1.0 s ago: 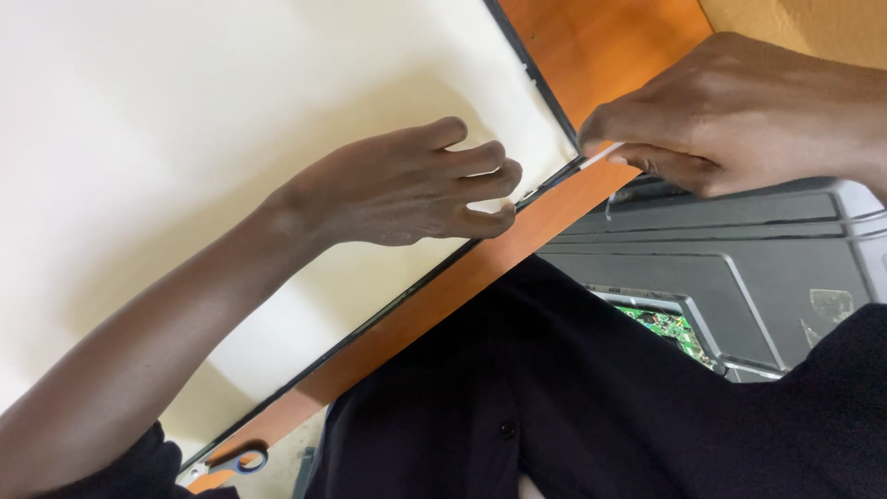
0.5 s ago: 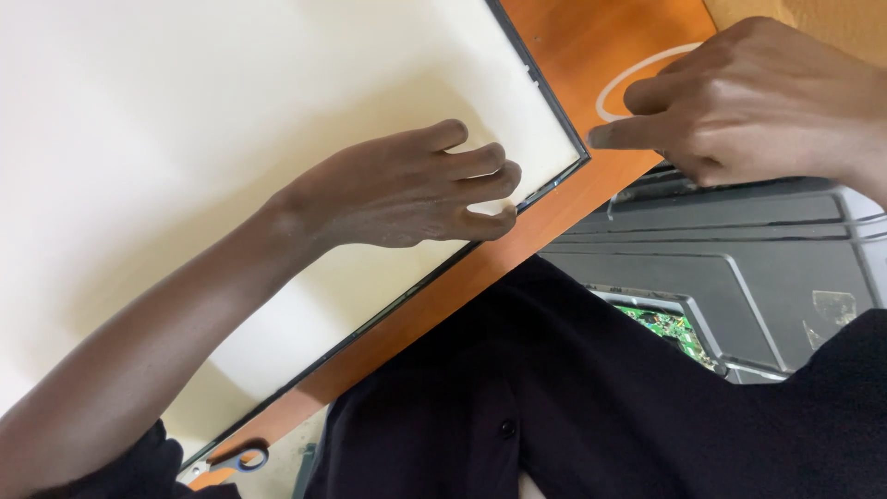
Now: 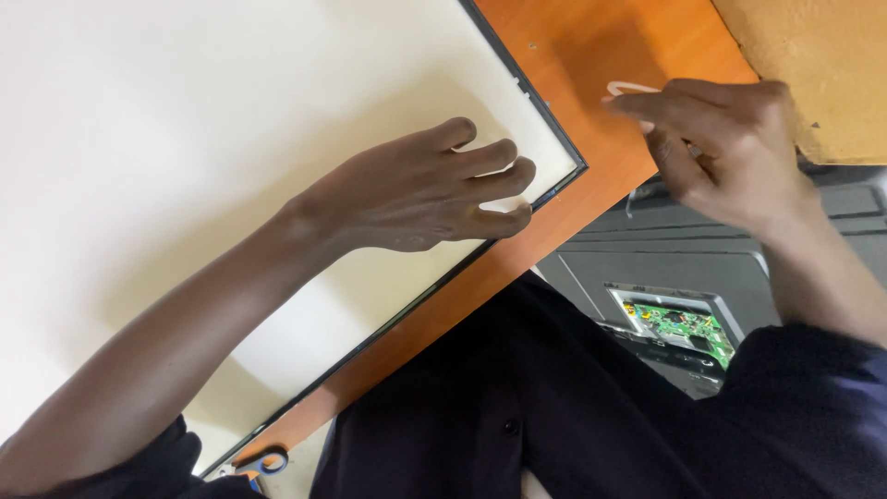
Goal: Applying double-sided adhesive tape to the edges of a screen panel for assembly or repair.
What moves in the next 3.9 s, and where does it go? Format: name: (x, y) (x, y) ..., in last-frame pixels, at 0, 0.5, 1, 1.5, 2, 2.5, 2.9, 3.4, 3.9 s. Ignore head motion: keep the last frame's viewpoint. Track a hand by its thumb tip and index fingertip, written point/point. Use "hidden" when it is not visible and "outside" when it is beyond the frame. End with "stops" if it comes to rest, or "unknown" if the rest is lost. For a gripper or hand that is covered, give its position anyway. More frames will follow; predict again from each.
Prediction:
thin white tape backing strip: (631, 87) (634, 152) (637, 171) stops
left hand: (466, 188)/(509, 202) (496, 170)/(538, 184) (503, 158)/(550, 172) (533, 160)/(570, 170) (542, 169)/(568, 168) (557, 151)/(560, 182) (564, 151)/(567, 174) (568, 147)/(567, 171) (560, 152)/(564, 168)
right hand: (665, 117)/(614, 108) (656, 178)/(631, 162) (655, 200)/(638, 182) (655, 200)/(637, 184) (656, 200)/(636, 182) (652, 202)/(637, 184) stops

